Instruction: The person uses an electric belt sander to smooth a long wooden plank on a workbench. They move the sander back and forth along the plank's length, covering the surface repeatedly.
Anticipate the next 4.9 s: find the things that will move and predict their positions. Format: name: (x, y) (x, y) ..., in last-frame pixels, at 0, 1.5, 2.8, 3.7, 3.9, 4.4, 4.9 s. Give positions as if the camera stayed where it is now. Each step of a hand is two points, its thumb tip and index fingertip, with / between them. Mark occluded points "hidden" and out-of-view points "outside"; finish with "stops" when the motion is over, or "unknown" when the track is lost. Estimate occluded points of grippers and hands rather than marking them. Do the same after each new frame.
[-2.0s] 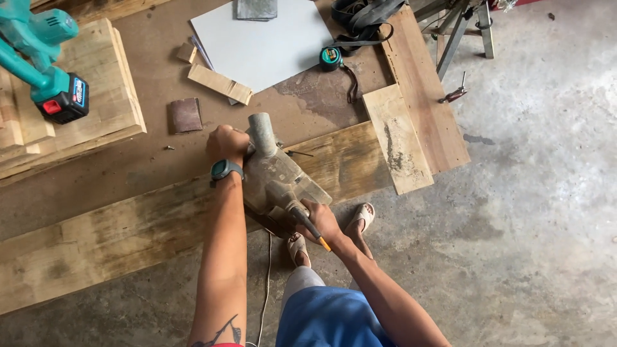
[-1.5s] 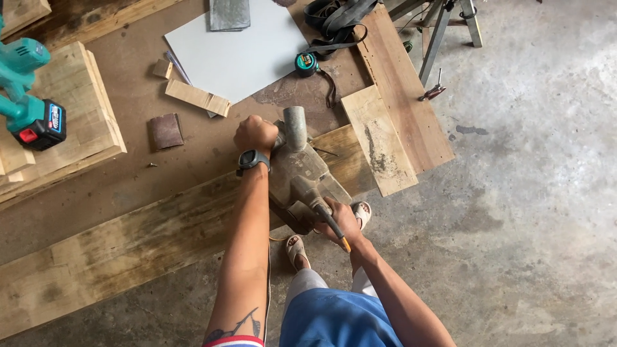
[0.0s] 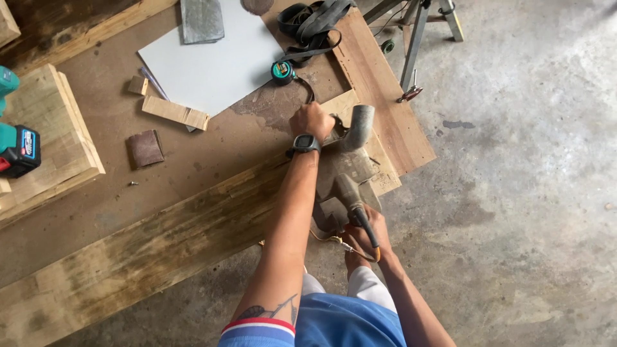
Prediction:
grey corded belt sander: (345, 172) (355, 168) (272, 214) (129, 298) (117, 310) (143, 280) (218, 224)
left hand: (323, 117)/(319, 119) (334, 114)/(330, 117) (240, 157)/(241, 162) (60, 286)/(70, 286) (56, 307)/(67, 306) (74, 291)/(84, 289) (151, 238)/(167, 237)
right hand: (350, 228)/(353, 221) (359, 226)/(364, 219) (286, 265)/(291, 253) (167, 325)/(161, 306) (153, 334)/(147, 317) (193, 286)/(182, 274) (265, 225)/(254, 216)

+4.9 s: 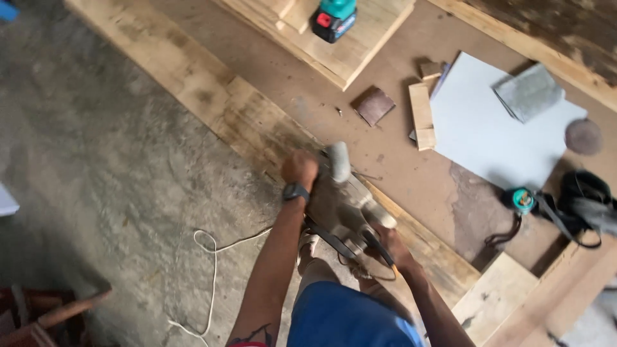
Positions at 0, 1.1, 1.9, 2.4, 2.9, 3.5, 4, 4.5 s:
grey corded belt sander: (341, 204) (243, 160) (238, 107) (258, 109) (276, 142) (359, 197) (428, 242) (470, 277)
left hand: (304, 153)/(308, 162) (209, 122)/(213, 127) (203, 76)/(206, 82) (232, 67)/(227, 75) (252, 98)/(243, 109) (326, 151)/(323, 157) (395, 190)/(391, 190) (442, 213)/(432, 230)
right hand: (364, 252)/(364, 235) (271, 176)/(265, 175) (252, 120)/(251, 122) (275, 141)/(276, 130) (302, 171)/(302, 166) (383, 240)/(384, 228) (462, 302)/(462, 284) (505, 332)/(507, 321)

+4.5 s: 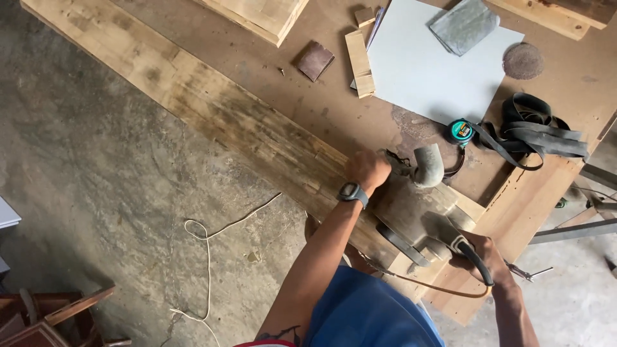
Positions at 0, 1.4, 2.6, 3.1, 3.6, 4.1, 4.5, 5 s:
grey corded belt sander: (415, 212) (309, 145) (396, 209) (375, 231) (356, 246) (386, 228) (419, 205) (389, 229)
left hand: (383, 153)/(376, 172) (266, 108)/(270, 121) (356, 152)/(355, 164) (335, 174)/(334, 187) (322, 188)/(322, 203) (344, 169)/(344, 181) (392, 151)/(377, 147) (358, 172)/(353, 180)
right hand: (451, 261)/(452, 251) (342, 180)/(343, 169) (432, 252)/(439, 246) (406, 276)/(406, 264) (381, 293)/(383, 283) (414, 267)/(420, 263) (446, 252)/(455, 246) (425, 279)/(425, 264)

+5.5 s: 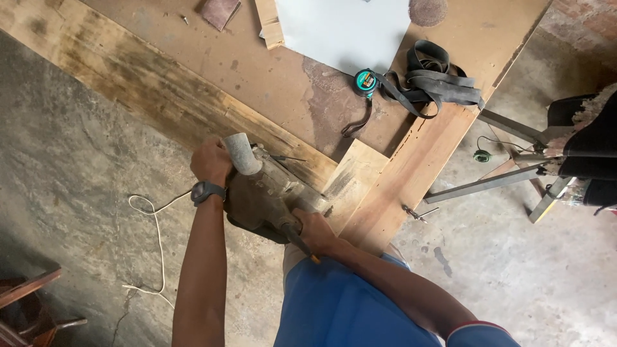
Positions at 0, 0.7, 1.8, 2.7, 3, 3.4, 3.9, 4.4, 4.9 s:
grey corded belt sander: (262, 195) (269, 177) (300, 159) (238, 182) (253, 175) (278, 152) (295, 154) (231, 145) (147, 85)
left hand: (221, 150)/(223, 157) (227, 124)/(228, 131) (265, 102)/(265, 105) (195, 136)/(201, 142) (210, 123)/(215, 128) (244, 96)/(245, 95) (259, 104)/(259, 109) (189, 99)/(194, 105) (95, 41)/(83, 31)
right hand: (286, 235)/(292, 224) (295, 206)/(294, 201) (316, 205)/(319, 193) (267, 211)/(267, 209) (278, 200)/(279, 198) (296, 194)/(299, 180) (310, 202)/(316, 190) (257, 180)/(257, 171) (176, 115)/(177, 100)

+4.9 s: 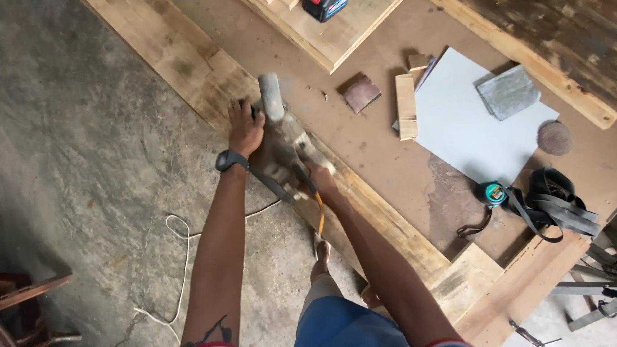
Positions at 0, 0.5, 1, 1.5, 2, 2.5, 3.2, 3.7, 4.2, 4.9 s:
grey corded belt sander: (285, 152) (264, 124) (337, 204) (324, 179) (262, 103) (252, 87) (331, 166) (276, 109) (254, 86) (327, 165)
left hand: (260, 111)/(246, 97) (313, 223)/(305, 206) (292, 250)/(290, 234) (294, 234)/(291, 190) (235, 62)/(228, 50) (224, 49)/(212, 36) (303, 131)/(299, 136) (247, 67)/(244, 74) (220, 46)/(221, 53) (298, 120)/(295, 121)
right hand: (300, 183)/(302, 168) (289, 154)/(289, 147) (355, 255)/(359, 238) (348, 225)/(351, 216) (280, 134)/(285, 130) (274, 127)/(279, 117) (351, 209)/(364, 205) (295, 145)/(303, 137) (273, 121)/(280, 112) (348, 207)/(355, 199)

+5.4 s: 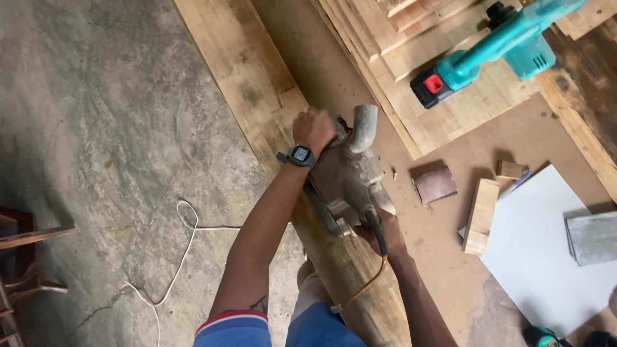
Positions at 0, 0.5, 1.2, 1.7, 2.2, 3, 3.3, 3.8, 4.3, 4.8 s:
grey corded belt sander: (344, 178) (335, 164) (378, 257) (344, 185) (327, 145) (356, 204) (343, 208) (311, 208) (279, 201) (269, 189)
left hand: (328, 123)/(323, 126) (316, 108)/(312, 114) (360, 194)/(358, 189) (321, 128)/(320, 139) (307, 92)/(301, 99) (340, 141)/(337, 151) (329, 143)/(327, 150) (297, 145)/(292, 150) (255, 138)/(256, 151) (244, 125)/(247, 135)
right hand: (356, 231)/(367, 224) (346, 216)/(356, 211) (387, 315)/(400, 313) (357, 237)/(365, 233) (344, 197)/(354, 191) (364, 256)/(375, 250) (348, 255)/(358, 248) (321, 243)/(325, 237) (292, 243)/(292, 229) (291, 221)/(287, 217)

